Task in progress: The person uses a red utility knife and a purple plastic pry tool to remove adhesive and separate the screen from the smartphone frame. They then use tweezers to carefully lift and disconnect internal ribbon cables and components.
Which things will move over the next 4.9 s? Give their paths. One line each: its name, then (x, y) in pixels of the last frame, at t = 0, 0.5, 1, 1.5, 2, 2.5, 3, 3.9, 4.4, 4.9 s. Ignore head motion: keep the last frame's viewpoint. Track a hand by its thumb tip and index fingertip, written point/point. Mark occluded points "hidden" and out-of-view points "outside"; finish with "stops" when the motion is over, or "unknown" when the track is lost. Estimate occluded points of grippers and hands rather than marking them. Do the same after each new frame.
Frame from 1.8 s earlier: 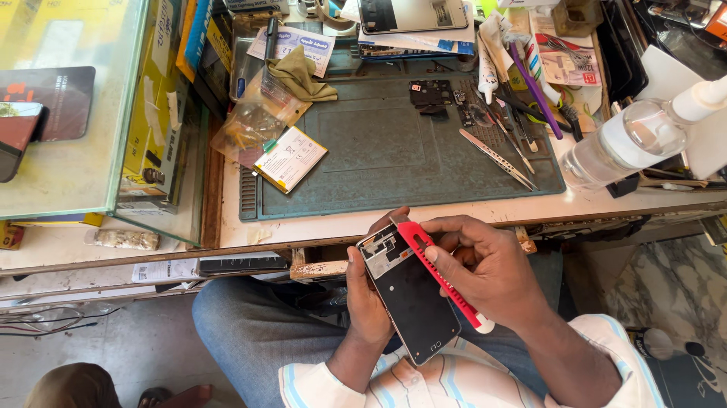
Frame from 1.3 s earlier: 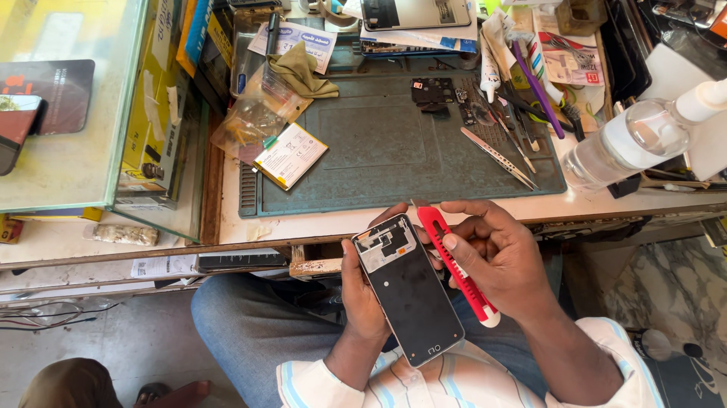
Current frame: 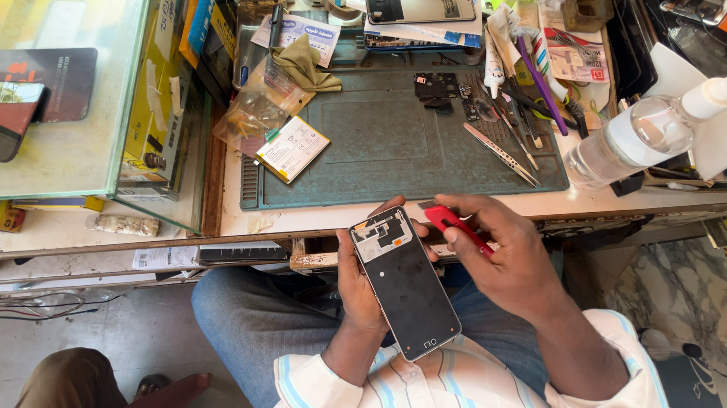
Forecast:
black smartphone frame: (406, 283) (404, 284) (405, 290) (405, 290) (404, 285) (395, 278) (394, 281) (394, 282) (391, 279) (409, 278)
red utility knife: (463, 230) (400, 234) (379, 232) (377, 233) hidden hidden hidden (437, 321) (486, 288) (456, 259)
left hand: (335, 230)/(399, 199) (336, 227)/(400, 200) (340, 225)/(405, 201) (344, 225)/(406, 202) (344, 224)/(406, 202) (335, 222)/(403, 200) (332, 223)/(399, 199) (334, 221)/(401, 201) (322, 228)/(389, 199) (342, 249)/(388, 201)
right hand: (448, 233)/(442, 199) (404, 242)/(395, 218) (394, 243)/(380, 223) (393, 243)/(379, 225) (397, 254)/(382, 239) (409, 300)/(388, 279) (421, 372)/(397, 331) (452, 323)/(438, 312) (460, 292)/(462, 277) (431, 255)/(429, 241)

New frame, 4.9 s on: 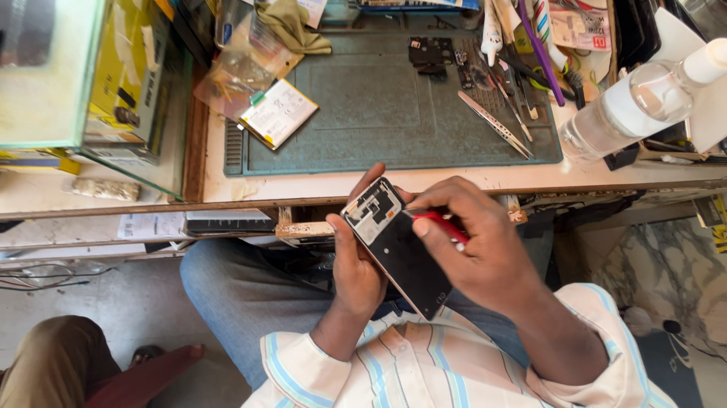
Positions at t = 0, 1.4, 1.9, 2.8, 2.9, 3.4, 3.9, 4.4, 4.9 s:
black smartphone frame: (396, 248) (412, 263) (421, 262) (415, 267) (414, 266) (415, 261) (417, 258) stops
red utility knife: (445, 228) (419, 229) (435, 203) (425, 228) (426, 228) (433, 221) (434, 210) stops
left hand: (326, 217)/(376, 169) (350, 246)/(386, 178) (362, 246)/(390, 184) (344, 239)/(389, 181) (347, 239)/(388, 182) (358, 246)/(388, 182) (355, 243)/(389, 182) stops
right hand: (419, 223)/(417, 209) (390, 236)/(390, 210) (407, 203)/(407, 177) (397, 233)/(394, 209) (397, 232)/(395, 209) (407, 224)/(404, 200) (408, 209)/(409, 189) (415, 198)/(419, 179) (413, 204)/(415, 184)

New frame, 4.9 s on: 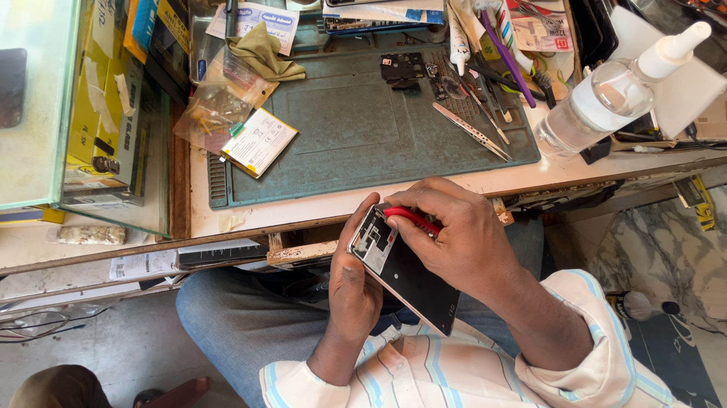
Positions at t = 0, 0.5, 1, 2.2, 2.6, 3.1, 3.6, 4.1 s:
black smartphone frame: (404, 270) (409, 264) (410, 265) (374, 244) (362, 252) (359, 263) (354, 273) (353, 276)
red utility knife: (419, 221) (425, 230) (442, 260) (490, 285) (454, 167) (438, 156) stops
purple plastic brush tool: (508, 59) (508, 59) (508, 59) (508, 59) (508, 59) (508, 59) (513, 13) (397, 198)
left hand: (342, 259)/(370, 202) (367, 267)/(372, 202) (373, 266)/(369, 202) (323, 273)/(320, 193) (279, 256)/(308, 194) (273, 245)/(316, 192) (271, 242)/(320, 195) (278, 237)/(331, 197)
right hand: (393, 220)/(393, 201) (397, 224)/(400, 204) (401, 230)/(401, 212) (441, 249)/(448, 239) (443, 167)/(437, 151) (497, 89)/(490, 63) (507, 72)/(501, 43) (423, 193)/(412, 179)

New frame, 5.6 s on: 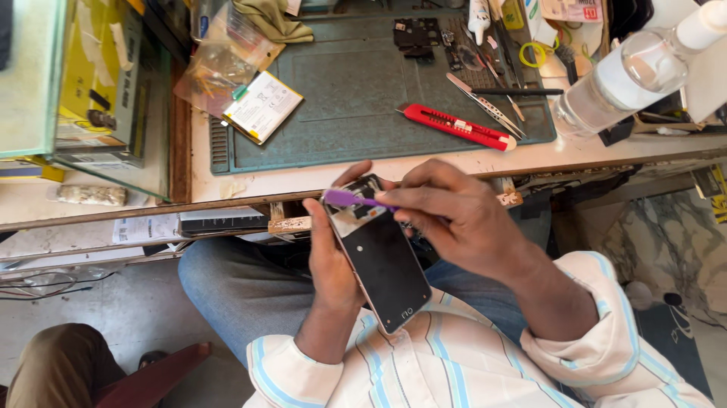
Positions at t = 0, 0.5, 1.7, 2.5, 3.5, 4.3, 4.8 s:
black smartphone frame: (376, 254) (374, 252) (372, 237) (362, 229) (353, 233) (365, 236) (347, 214)
red utility knife: (458, 127) (458, 127) (458, 127) (458, 127) (458, 127) (518, 4) (531, 35)
purple plastic brush tool: (381, 203) (399, 303) (445, 340) (445, 316) (568, 44) (565, 79) (564, 97)
left hand: (303, 202)/(363, 165) (297, 191)/(357, 163) (290, 188)/(347, 150) (271, 194)/(324, 149) (252, 199)/(308, 148) (276, 190)/(334, 148) (245, 210)/(284, 139)
right hand: (403, 218)/(383, 198) (419, 279)/(394, 271) (474, 328)/(458, 320) (468, 314)/(458, 303) (533, 109)/(540, 68) (536, 41)/(549, 22) (443, 230)/(441, 171)

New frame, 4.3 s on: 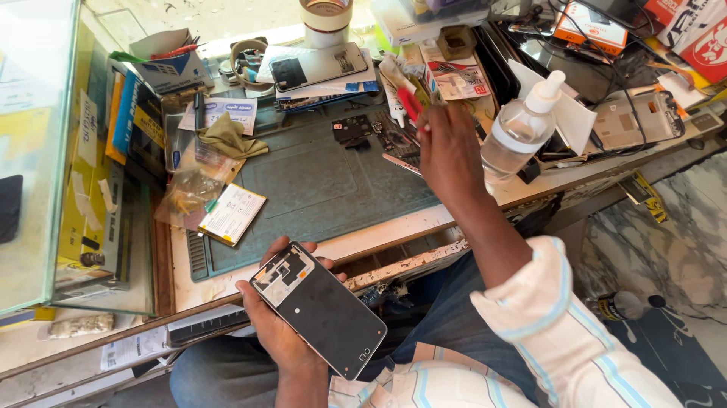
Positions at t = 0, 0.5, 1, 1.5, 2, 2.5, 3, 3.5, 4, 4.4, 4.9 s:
black smartphone frame: (319, 311) (296, 294) (330, 279) (372, 329) (386, 355) (281, 209) (290, 205) stops
red utility knife: (411, 107) (434, 121) stops
left hand: (236, 286)/(283, 242) (206, 308)/(239, 243) (246, 324)/(255, 241) (279, 280)/(346, 265) (348, 308)/(417, 320) (244, 192)/(294, 182) (256, 185)/(311, 184) (260, 185)/(307, 178) (255, 186)/(308, 181) (258, 186)/(311, 183) (257, 187)/(304, 179)
right hand: (422, 134)/(425, 122) (373, 292)/(369, 244) (381, 326)/(369, 232) (428, 324)/(385, 253) (428, 326)/(360, 286) (348, 109)/(346, 68) (352, 96)/(346, 55) (360, 106)/(351, 54) (363, 109)/(355, 57) (364, 109)/(356, 55) (371, 111)/(365, 57)

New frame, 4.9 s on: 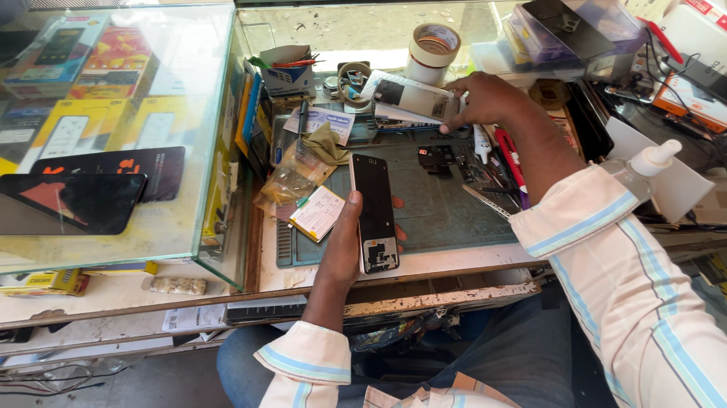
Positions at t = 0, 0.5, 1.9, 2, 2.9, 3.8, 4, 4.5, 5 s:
black smartphone frame: (375, 214) (374, 214) (374, 215) (374, 215) (375, 214) (373, 218) (371, 220) (382, 208) (398, 214)
silver-backed phone screen: (416, 99) (415, 101) (431, 62) (430, 61) (440, 55) (518, 189) (531, 202) (501, 201) (470, 207)
left hand: (352, 194)/(388, 192) (353, 194)/(388, 193) (352, 194)/(394, 197) (351, 195)/(391, 197) (357, 194)/(384, 184) (347, 195)/(399, 205) (341, 199)/(389, 198) (361, 215)/(380, 170) (391, 232)/(395, 170)
right hand: (448, 138)/(448, 87) (447, 144)/(446, 91) (428, 59)/(455, 8) (426, 57)/(453, 9) (411, 83)/(450, 23) (463, 212)/(537, 148) (474, 227)/(544, 157) (466, 244)/(487, 165) (440, 257)/(457, 176)

